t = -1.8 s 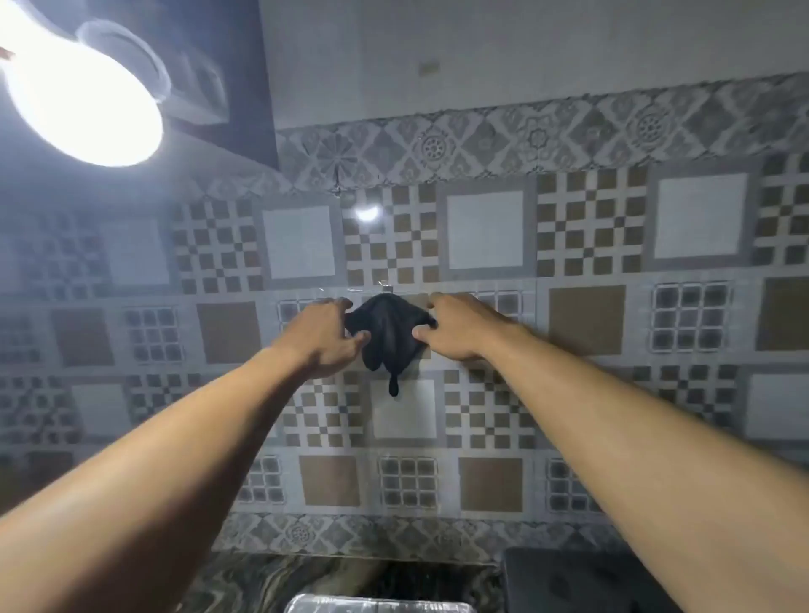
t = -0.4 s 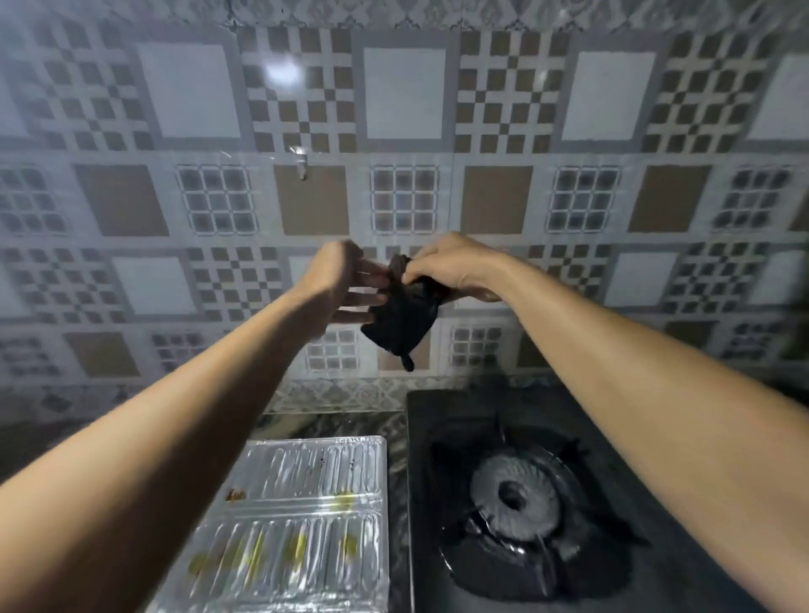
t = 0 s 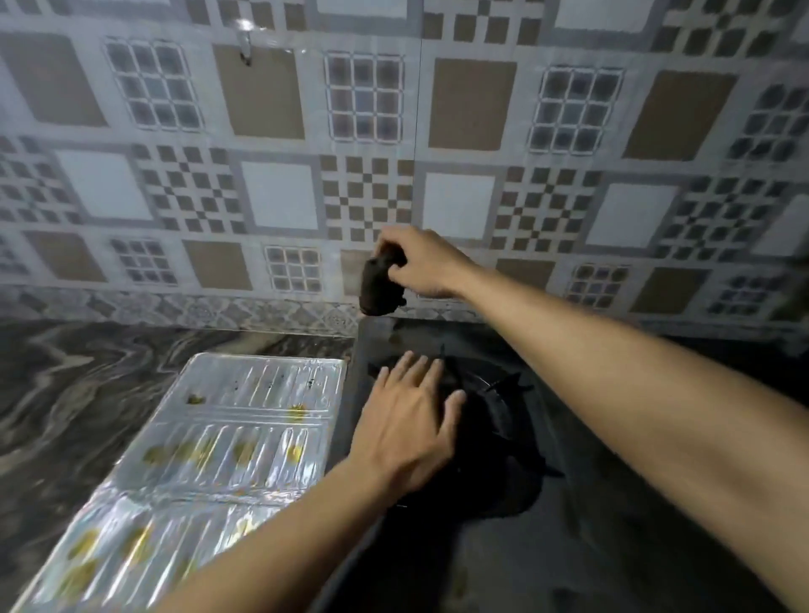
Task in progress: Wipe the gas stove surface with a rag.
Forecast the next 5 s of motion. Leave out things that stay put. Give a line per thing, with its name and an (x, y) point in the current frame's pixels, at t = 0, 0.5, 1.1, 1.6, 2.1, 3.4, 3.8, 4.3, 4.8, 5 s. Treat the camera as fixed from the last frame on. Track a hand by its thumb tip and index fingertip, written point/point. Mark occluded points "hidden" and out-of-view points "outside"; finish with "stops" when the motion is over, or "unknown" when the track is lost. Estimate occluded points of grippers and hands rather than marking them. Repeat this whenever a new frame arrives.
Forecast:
black rag: (382, 283) (388, 339) (431, 330) (522, 327) (642, 333) (561, 434) (663, 427) (622, 462) (566, 577) (637, 568)
left hand: (460, 388)/(440, 357) (474, 413)/(431, 361) (472, 415)/(431, 363) (538, 421)/(506, 366) (532, 421)/(503, 368) (526, 427)/(497, 378) (527, 431)/(506, 384) (532, 442)/(505, 387) stops
right hand: (397, 270)/(380, 260) (382, 336)/(365, 319) (450, 335)/(416, 322) (516, 341)/(507, 316) (623, 345)/(639, 324) (556, 463)/(543, 419) (660, 438)/(663, 406) (616, 484)/(616, 441) outside/(521, 555) outside/(618, 539)

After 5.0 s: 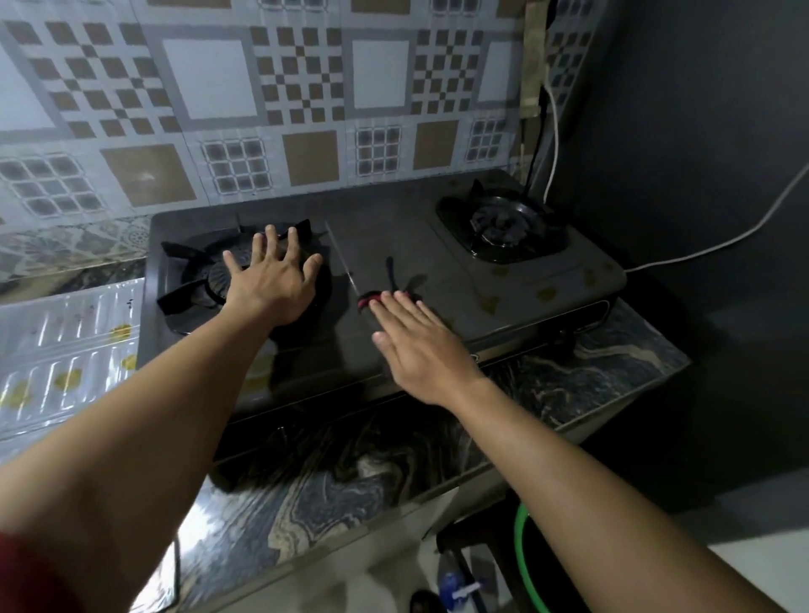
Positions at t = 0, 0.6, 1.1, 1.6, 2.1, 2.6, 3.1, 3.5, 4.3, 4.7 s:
black rag: (386, 306) (481, 265) (569, 264) (593, 240) (549, 201) (514, 174) (479, 177) (430, 181) (358, 219) (352, 271)
left hand: (316, 256)/(291, 228) (416, 260)/(398, 226) (462, 278)/(440, 257) (454, 262)/(435, 236) (438, 254)/(419, 239) (441, 249)/(423, 232) (440, 247)/(417, 223) (439, 246)/(419, 218) (243, 257)/(220, 240) (218, 282)/(204, 250)
right hand: (379, 330)/(378, 298) (478, 281)/(478, 256) (568, 273)/(567, 253) (596, 244)/(590, 228) (552, 201)/(541, 191) (518, 177)/(503, 158) (488, 181)/(465, 174) (439, 186)/(416, 171) (374, 219)/(339, 200) (360, 280)/(359, 250)

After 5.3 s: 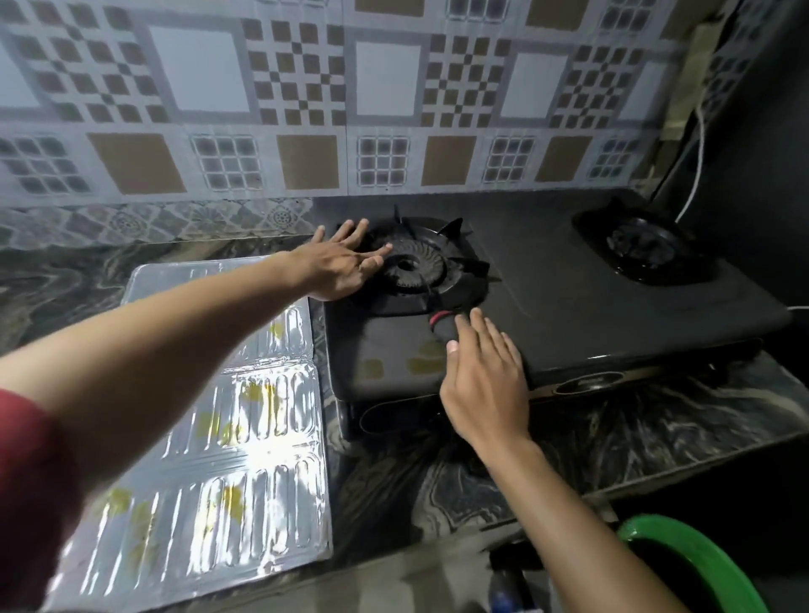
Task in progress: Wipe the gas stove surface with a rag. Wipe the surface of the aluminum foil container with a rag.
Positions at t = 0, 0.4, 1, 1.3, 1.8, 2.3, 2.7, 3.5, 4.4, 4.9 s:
black rag: (450, 327) (342, 345) (379, 384) (393, 345) (300, 355) (183, 330) (161, 314) (122, 307) (235, 266) (275, 286)
left hand: (379, 256)/(388, 240) (375, 257)/(384, 239) (297, 277)/(360, 243) (350, 334)/(366, 303) (248, 363)/(254, 318) (135, 329)/(135, 310) (137, 339)/(132, 327) (108, 334)/(134, 273) (114, 335)/(137, 270) (115, 335)/(138, 271)
right hand: (453, 343)/(462, 318) (345, 362)/(352, 330) (396, 379)/(363, 372) (388, 320)/(371, 302) (322, 349)/(301, 318) (189, 303)/(198, 269) (158, 290)/(160, 273) (124, 310)/(126, 280) (220, 275)/(236, 254) (261, 291)/(284, 274)

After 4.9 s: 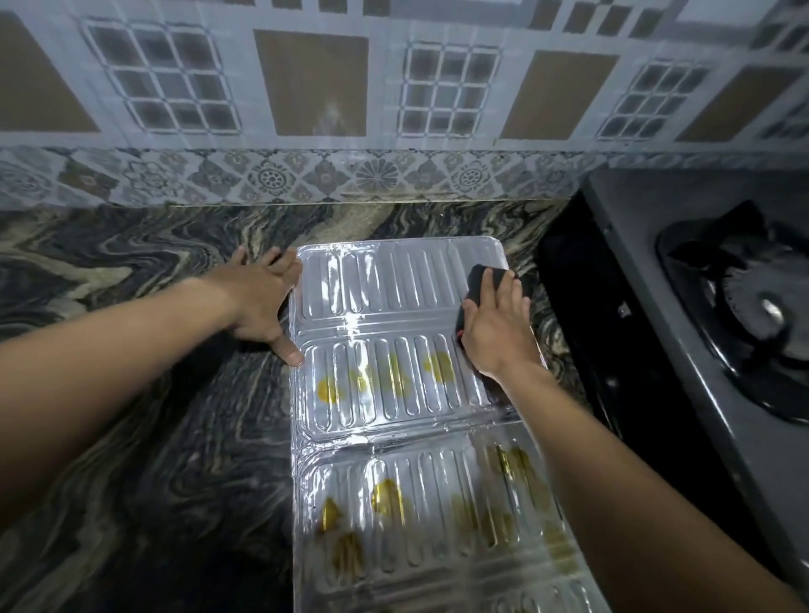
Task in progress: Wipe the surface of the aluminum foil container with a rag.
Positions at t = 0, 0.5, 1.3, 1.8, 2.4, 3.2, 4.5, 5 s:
black rag: (487, 291) (343, 346) (362, 374) (446, 343) (505, 396) (391, 472) (499, 457) (442, 536)
left hand: (305, 364)/(300, 255) (301, 363)/(301, 255) (344, 480)/(326, 337) (334, 482)/(318, 343) (317, 461)/(322, 341) (315, 454)/(325, 344) (323, 516)/(336, 422) (322, 508)/(335, 421)
right hand: (473, 300)/(494, 272) (332, 374)/(334, 325) (383, 390)/(341, 364) (443, 366)/(429, 328) (525, 403)/(490, 366) (371, 510)/(356, 438) (486, 490)/(490, 432) (424, 575)/(432, 506)

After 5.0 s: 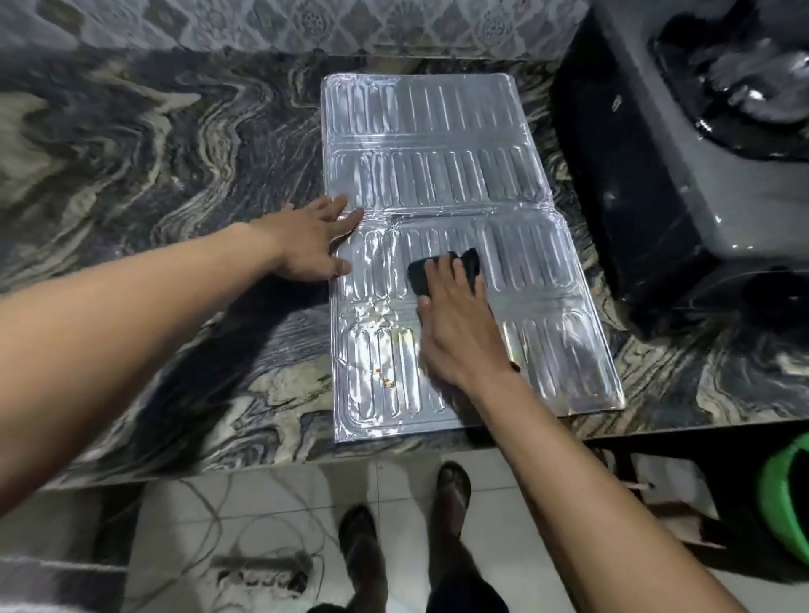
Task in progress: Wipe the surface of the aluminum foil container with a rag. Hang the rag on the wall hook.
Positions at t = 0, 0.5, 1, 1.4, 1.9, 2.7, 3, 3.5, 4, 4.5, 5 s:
black rag: (442, 276) (386, 328) (561, 313) (564, 314) (341, 369) (561, 354) (597, 353) (697, 256) outside outside outside
left hand: (349, 264)/(362, 204) (347, 265)/(361, 205) (351, 265)/(359, 200) (342, 323)/(351, 255) (337, 325)/(349, 257) (358, 307)/(366, 240) (584, 365)/(579, 307) outside outside unknown
right hand: (426, 299)/(436, 257) (385, 362)/(378, 314) (549, 331)/(564, 297) (544, 332)/(561, 299) (329, 419)/(325, 370) (585, 393)/(569, 356) (642, 367)/(621, 347) outside outside unknown

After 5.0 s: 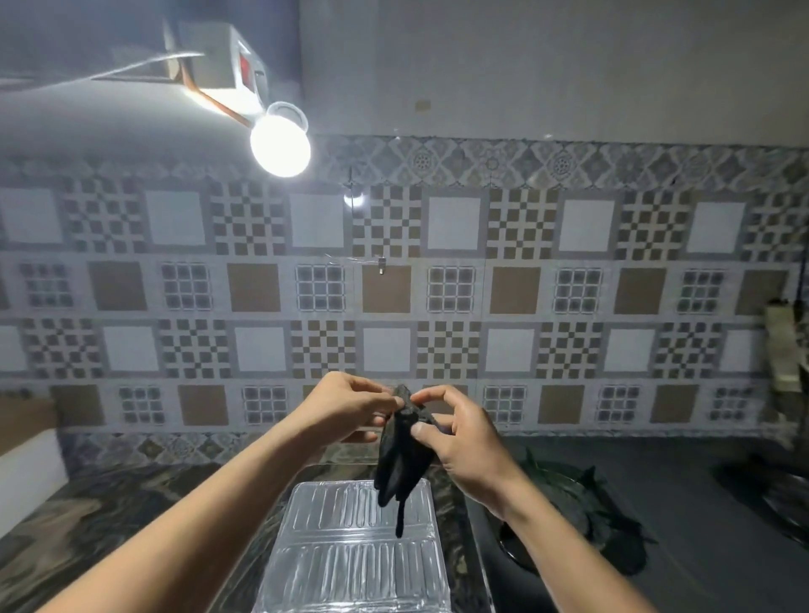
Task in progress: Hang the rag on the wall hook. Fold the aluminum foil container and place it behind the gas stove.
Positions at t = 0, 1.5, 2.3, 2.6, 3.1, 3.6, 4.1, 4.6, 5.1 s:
black rag: (402, 452) (379, 278) (381, 290) (382, 287) (386, 287) (386, 287) hidden hidden hidden
ribbed aluminum foil sheet: (354, 575) (354, 575) (354, 575) (354, 575) (354, 575) (354, 575) outside outside (296, 543)
left hand: (403, 399)/(402, 400) (378, 257)/(367, 256) (352, 293)/(368, 279) (373, 312)/(367, 290) (313, 407)/(291, 388) outside outside outside (230, 552)/(231, 542)
right hand: (415, 423)/(411, 401) (386, 259)/(398, 262) (405, 283)/(398, 264) (404, 294)/(406, 275) (357, 390)/(360, 355) (310, 550)/(290, 512) outside outside/(255, 590) (306, 484)/(303, 478)

